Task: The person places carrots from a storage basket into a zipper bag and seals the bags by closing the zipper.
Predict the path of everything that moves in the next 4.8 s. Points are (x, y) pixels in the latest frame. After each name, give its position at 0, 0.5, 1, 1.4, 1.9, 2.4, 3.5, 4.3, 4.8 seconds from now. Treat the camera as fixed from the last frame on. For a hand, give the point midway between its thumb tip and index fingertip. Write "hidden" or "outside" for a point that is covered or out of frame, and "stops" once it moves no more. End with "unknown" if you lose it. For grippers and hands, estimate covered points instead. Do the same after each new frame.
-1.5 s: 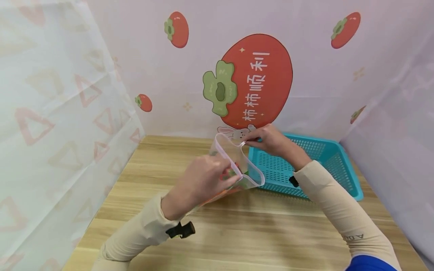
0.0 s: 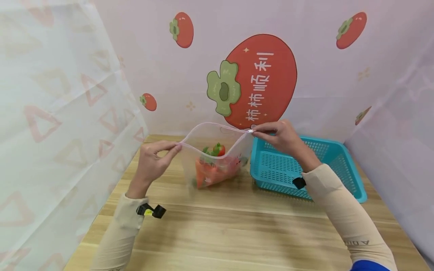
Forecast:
clear zipper bag of carrots: (214, 162) (210, 164) (217, 181) (217, 176) (216, 172) (217, 171) (219, 171) stops
left hand: (180, 148) (163, 142) (172, 150) (178, 143) (175, 144) (174, 143) (243, 136) (260, 142) (260, 142)
right hand: (254, 133) (255, 143) (258, 151) (252, 140) (255, 139) (257, 140) stops

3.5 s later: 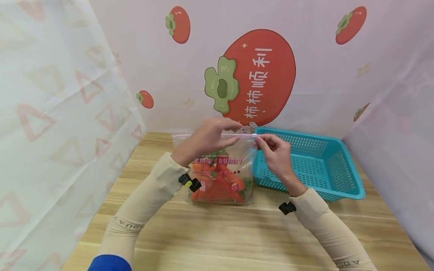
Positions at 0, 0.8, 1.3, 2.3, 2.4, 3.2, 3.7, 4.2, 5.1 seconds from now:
left hand: (242, 134) (259, 140) (259, 140) (246, 141) (246, 141) (245, 141) (233, 142) (233, 141) (209, 140)

